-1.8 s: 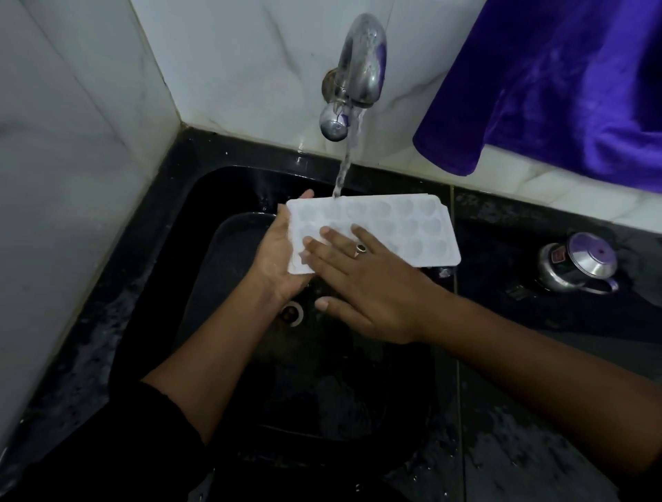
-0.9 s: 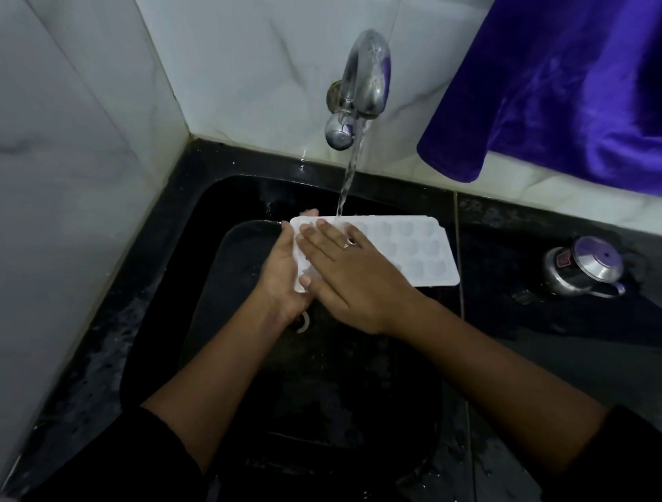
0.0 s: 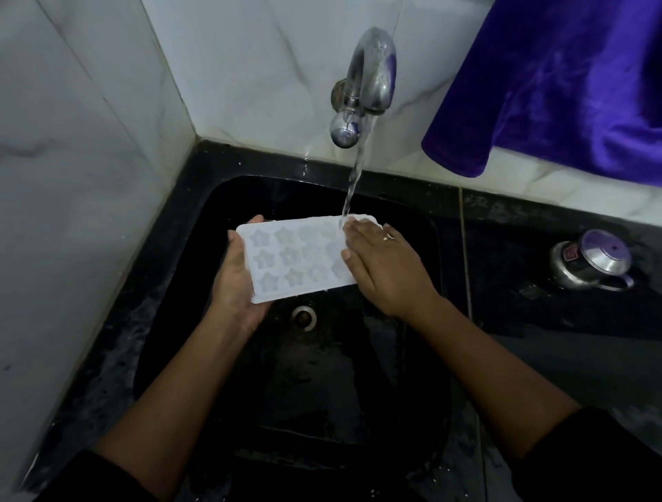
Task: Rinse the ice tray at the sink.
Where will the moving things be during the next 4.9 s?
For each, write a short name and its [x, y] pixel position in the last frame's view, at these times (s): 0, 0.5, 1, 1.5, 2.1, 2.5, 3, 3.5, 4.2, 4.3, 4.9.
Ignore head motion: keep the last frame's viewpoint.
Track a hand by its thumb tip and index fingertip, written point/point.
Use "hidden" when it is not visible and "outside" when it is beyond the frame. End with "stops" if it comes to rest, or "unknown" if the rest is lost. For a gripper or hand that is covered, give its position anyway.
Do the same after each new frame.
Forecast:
white plastic ice tray: [316, 256] [321, 234] [315, 244] [313, 252] [308, 249] [334, 269] [334, 261] [330, 259] [343, 262] [330, 254] [336, 264]
left hand: [232, 230]/[263, 220] [242, 215]/[268, 204] [241, 221]/[267, 213] [241, 226]/[266, 218] [240, 224]/[264, 223] [285, 241]/[300, 249] [301, 231]/[309, 228] [298, 230]/[309, 226] [307, 231]/[319, 228] [297, 226]/[308, 224] [307, 234]/[318, 232]
right hand: [349, 248]/[351, 222] [313, 293]/[311, 263] [360, 280]/[353, 264] [373, 279]/[367, 266] [317, 285]/[324, 269] [342, 238]/[363, 237] [319, 240]/[328, 235] [300, 246]/[314, 239] [332, 248]/[340, 234] [299, 257]/[312, 236] [338, 246]/[346, 231]

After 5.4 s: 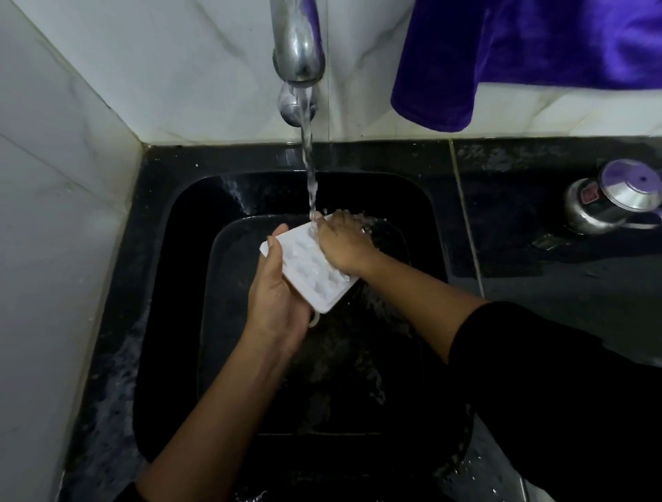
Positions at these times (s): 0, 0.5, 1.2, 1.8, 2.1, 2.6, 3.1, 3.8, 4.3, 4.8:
white plastic ice tray: [322, 258] [307, 255] [307, 253] [305, 259] [316, 264] [309, 260] [298, 266] [346, 263] [340, 254] [303, 259]
left hand: [270, 239]/[286, 228] [258, 238]/[274, 228] [251, 235]/[270, 227] [256, 240]/[274, 230] [267, 240]/[285, 231] [264, 240]/[283, 231] [210, 225]/[251, 228] [336, 222]/[296, 208] [339, 223]/[302, 205] [261, 242]/[238, 241]
right hand: [310, 225]/[326, 218] [303, 241]/[319, 226] [307, 239]/[331, 237] [279, 259]/[300, 240] [302, 224]/[325, 222] [279, 252]/[301, 232] [349, 216]/[336, 236] [409, 216]/[383, 240] [406, 212]/[378, 236] [345, 215]/[327, 237]

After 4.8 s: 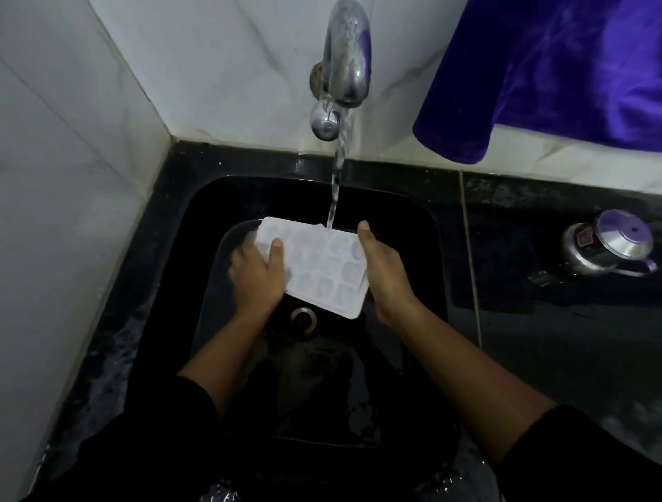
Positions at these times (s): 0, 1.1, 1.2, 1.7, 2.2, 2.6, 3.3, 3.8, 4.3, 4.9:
white plastic ice tray: [310, 265] [314, 271] [307, 267] [288, 263] [293, 284] [283, 271] [290, 273] [306, 288] [334, 279] [352, 282]
left hand: [272, 244]/[249, 240] [299, 255]/[305, 245] [286, 249]/[291, 239] [275, 249]/[277, 237] [244, 256]/[271, 255] [217, 275]/[244, 271] [224, 271]/[246, 271] [234, 255]/[259, 263] [260, 219]/[290, 244] [290, 208]/[312, 233]
right hand: [357, 228]/[337, 247] [341, 221]/[337, 237] [332, 233]/[324, 244] [322, 249]/[313, 248] [343, 218]/[340, 235] [341, 238]/[334, 245] [341, 209]/[334, 233] [345, 234]/[353, 252] [325, 236]/[334, 248] [303, 221]/[326, 229]

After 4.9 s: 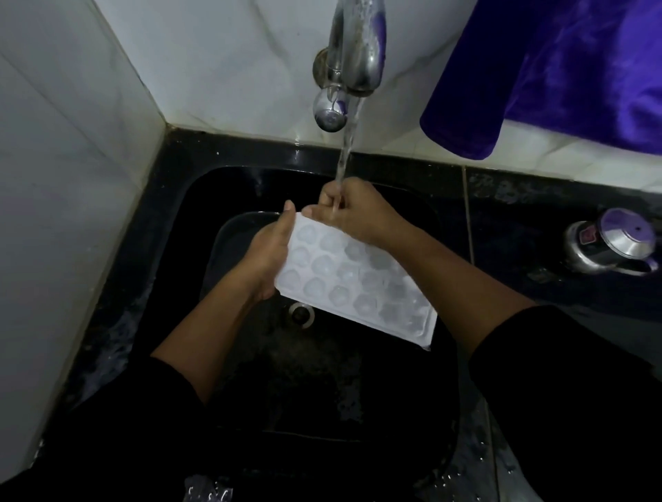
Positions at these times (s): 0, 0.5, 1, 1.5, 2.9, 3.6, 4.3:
white plastic ice tray: [354, 277] [322, 269] [331, 273] [323, 262] [295, 250] [354, 242] [383, 231]
left hand: [291, 200]/[313, 227] [252, 227]/[282, 240] [288, 261]/[302, 250] [275, 247]/[292, 235] [225, 249]/[231, 250] [282, 225]/[327, 225] [301, 211]/[352, 216]
right hand: [304, 214]/[328, 223] [357, 214]/[368, 231] [341, 240]/[362, 233] [293, 245]/[316, 238] [353, 225]/[340, 235] [305, 290]/[314, 233] [317, 309]/[324, 240]

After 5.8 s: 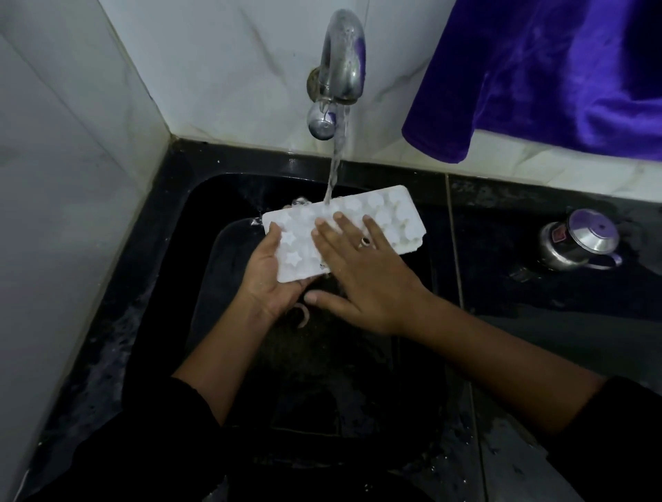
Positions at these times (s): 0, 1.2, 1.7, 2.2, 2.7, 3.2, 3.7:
white plastic ice tray: [344, 233] [324, 242] [300, 244] [281, 243] [287, 246] [300, 242] [304, 242]
left hand: [283, 222]/[317, 223] [255, 230]/[289, 226] [231, 241]/[264, 231] [218, 241]/[249, 238] [229, 229]/[273, 219] [246, 227]/[280, 213] [242, 219]/[288, 215]
right hand: [309, 290]/[321, 228] [313, 246]/[333, 195] [304, 270]/[324, 215] [291, 299]/[311, 241] [288, 261]/[320, 229] [279, 274]/[305, 243] [273, 291]/[288, 253]

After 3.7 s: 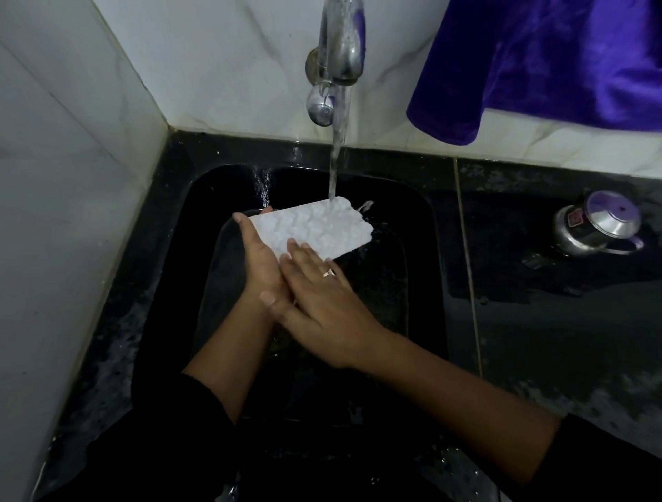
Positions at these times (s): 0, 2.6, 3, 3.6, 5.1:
white plastic ice tray: [307, 234] [332, 239] [336, 239] [324, 237] [280, 253]
right hand: [277, 286]/[292, 245] [310, 212]/[319, 211] [317, 215]/[326, 211] [329, 212]/[355, 216] [350, 216]/[346, 229]

